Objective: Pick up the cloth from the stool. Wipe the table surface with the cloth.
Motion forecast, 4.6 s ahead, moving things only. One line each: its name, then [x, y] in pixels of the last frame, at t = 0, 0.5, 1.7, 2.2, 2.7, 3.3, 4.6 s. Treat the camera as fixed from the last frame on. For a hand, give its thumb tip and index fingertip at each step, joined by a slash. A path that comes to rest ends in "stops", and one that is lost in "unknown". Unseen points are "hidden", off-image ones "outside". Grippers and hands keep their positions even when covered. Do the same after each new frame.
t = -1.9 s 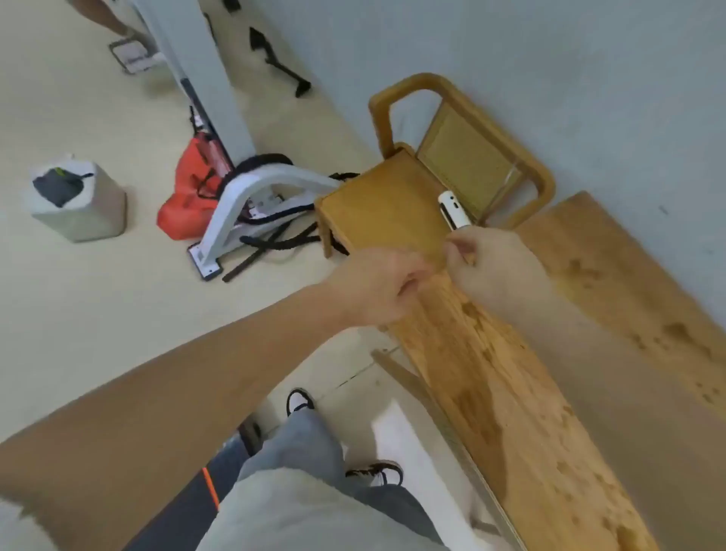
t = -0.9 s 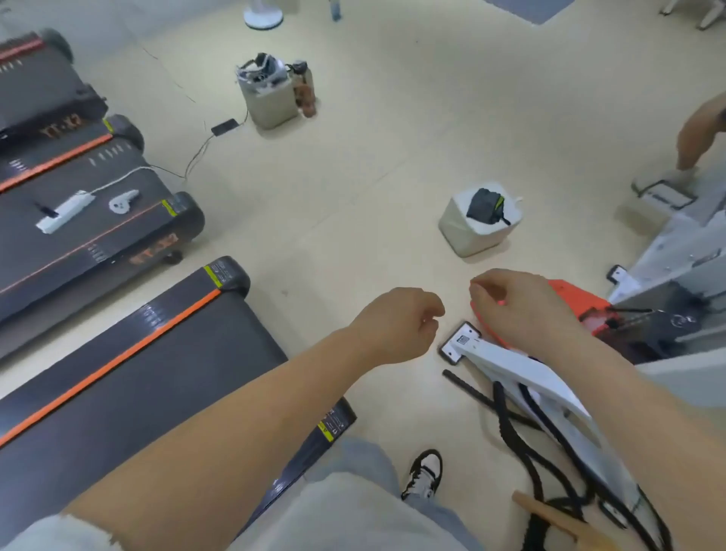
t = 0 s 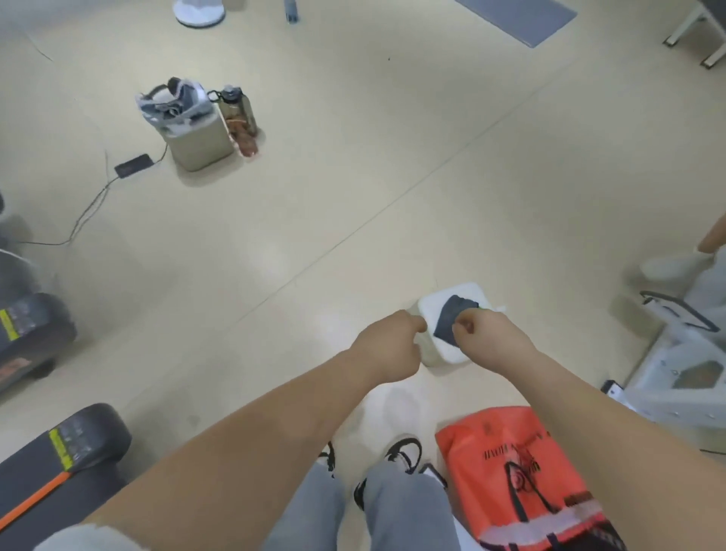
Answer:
dark gray and green cloth: [455, 317] [455, 321] [411, 281] [107, 475] outside hidden outside
left hand: [411, 343]/[422, 324] [428, 306]/[432, 302] [422, 262]/[414, 255] outside unknown
right hand: [467, 327]/[469, 340] [455, 304]/[460, 298] [429, 250]/[416, 241] outside unknown

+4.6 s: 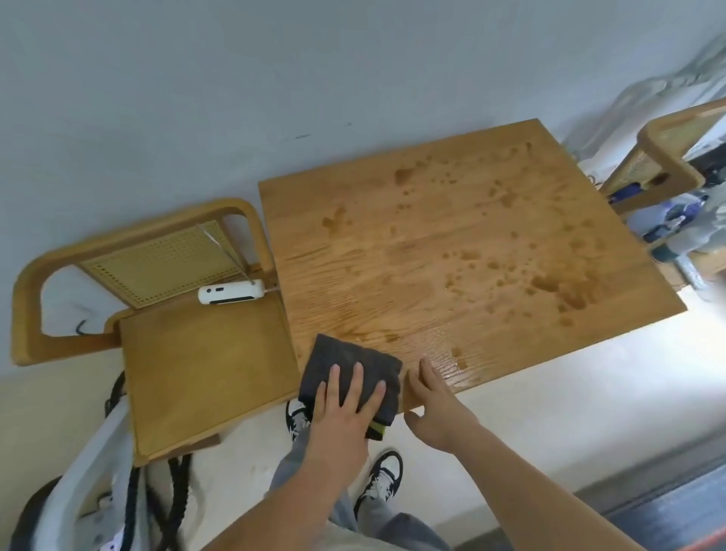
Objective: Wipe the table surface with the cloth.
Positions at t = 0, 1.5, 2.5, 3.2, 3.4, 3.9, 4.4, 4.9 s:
dark gray and green cloth: [352, 381] [342, 358] [382, 330] [438, 344] [431, 320] [428, 369] [362, 374] [325, 353]
left hand: [367, 425]/[378, 372] [365, 391]/[365, 346] [379, 364]/[395, 329] [429, 375]/[457, 348] [443, 359]/[457, 322] [414, 405]/[446, 373] [341, 408]/[374, 375] [317, 390]/[339, 348]
right hand: [401, 413]/[413, 364] [409, 385]/[410, 364] [445, 373]/[497, 327] [470, 382]/[494, 329] [471, 385]/[493, 334] [469, 385]/[493, 330] [456, 367]/[480, 350] [403, 391]/[443, 341]

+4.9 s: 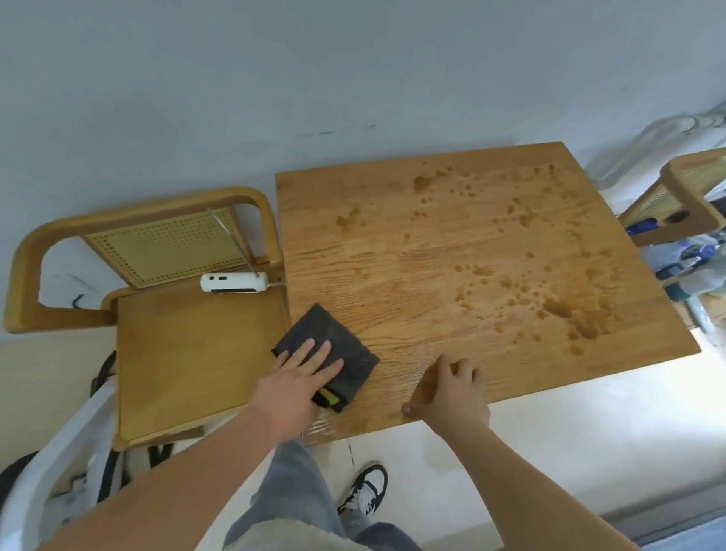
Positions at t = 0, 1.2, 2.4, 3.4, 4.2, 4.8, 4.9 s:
dark gray and green cloth: [326, 356] [333, 302] [347, 282] [322, 222] [349, 194] [307, 184] [325, 218]
left hand: [313, 393]/[340, 352] [310, 323]/[349, 312] [327, 311]/[365, 290] [292, 233]/[331, 224] [323, 210]/[357, 197] [311, 211]/[322, 185] [320, 244]/[341, 219]
right hand: [403, 404]/[448, 357] [364, 336]/[415, 294] [365, 343]/[415, 297] [356, 282]/[389, 226] stops

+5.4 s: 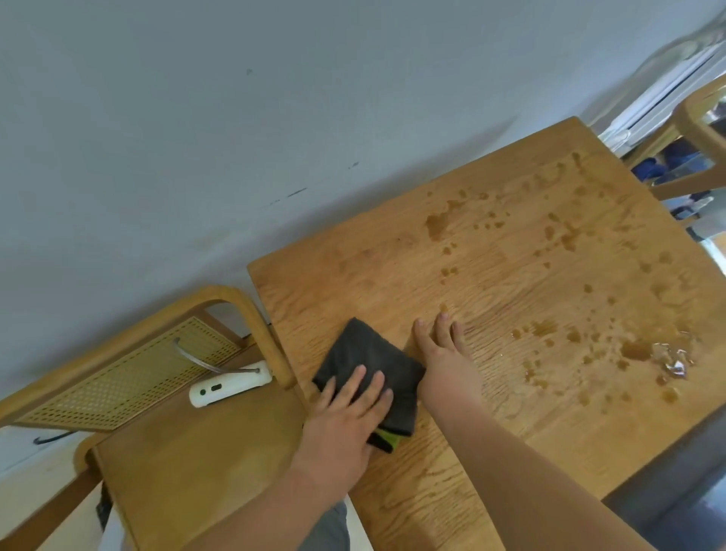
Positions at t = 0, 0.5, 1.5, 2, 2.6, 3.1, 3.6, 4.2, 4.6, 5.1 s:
dark gray and green cloth: [370, 379] [418, 413] [528, 509] [524, 444] [577, 428] [658, 430] [686, 419] [637, 343] [644, 322] [683, 315]
left hand: [376, 437]/[391, 382] [433, 460]/[446, 411] outside/[543, 502] [529, 485]/[542, 438] [621, 450]/[592, 404] [685, 460]/[672, 410] [694, 445]/[705, 403] [660, 369]/[650, 326] [663, 346]/[658, 305] [694, 342]/[706, 303]
right hand: [429, 376]/[425, 309] [466, 430]/[452, 368] [596, 505]/[576, 442] [628, 467]/[613, 437] [693, 426]/outside [714, 425]/outside [723, 394]/outside [715, 391]/outside [712, 391]/outside [719, 393]/outside

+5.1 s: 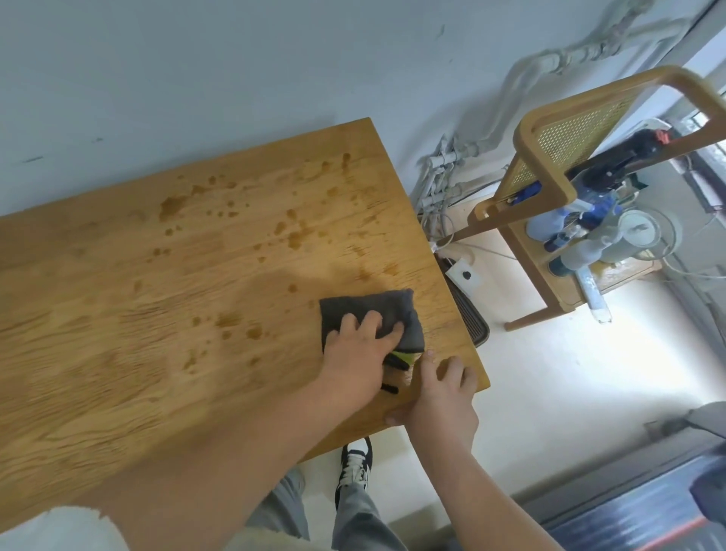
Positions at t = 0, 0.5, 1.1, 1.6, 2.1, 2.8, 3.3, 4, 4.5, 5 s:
dark gray and green cloth: [371, 326] [405, 327] [323, 342] [270, 384] [324, 402] [359, 330] [409, 328] [292, 387] [225, 354] [119, 328]
left hand: [373, 356]/[400, 317] [403, 345]/[434, 319] [312, 368]/[342, 334] [289, 415]/[297, 369] [340, 425]/[356, 381] [371, 353]/[388, 317] [404, 342]/[434, 322] [301, 410]/[321, 366] [217, 375]/[242, 341] [114, 353]/[138, 317]
right hand: [385, 414]/[428, 350] [387, 407]/[427, 358] [386, 409]/[431, 345] [382, 413]/[435, 350] [385, 412]/[436, 348] [383, 414]/[430, 354] [386, 415]/[422, 369] [350, 396]/[379, 330] [246, 397]/[273, 319] [200, 391]/[212, 315]

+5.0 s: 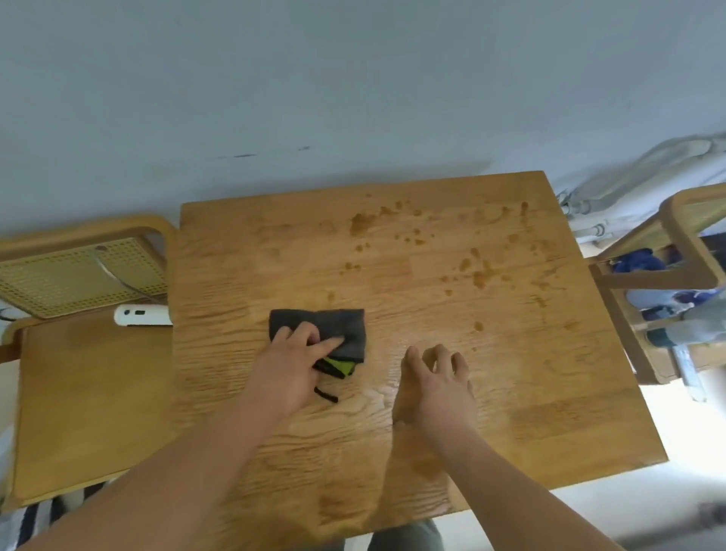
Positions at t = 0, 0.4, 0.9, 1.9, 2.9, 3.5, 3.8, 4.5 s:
dark gray and green cloth: [319, 339] [339, 359] [296, 280] [349, 284] [376, 276] [487, 339] [443, 306] [450, 320]
left hand: [312, 363]/[337, 331] [328, 381]/[358, 353] [304, 302]/[316, 271] [359, 305]/[370, 269] [392, 293]/[392, 261] [492, 362]/[512, 337] [460, 331]/[461, 298] [337, 330]/[294, 272]
right hand: [398, 418]/[413, 344] [408, 392]/[413, 340] [395, 329]/[387, 262] [395, 329]/[388, 263] [469, 282]/[455, 289] [535, 293]/[521, 281] [533, 314]/[518, 301] [432, 342]/[434, 310]

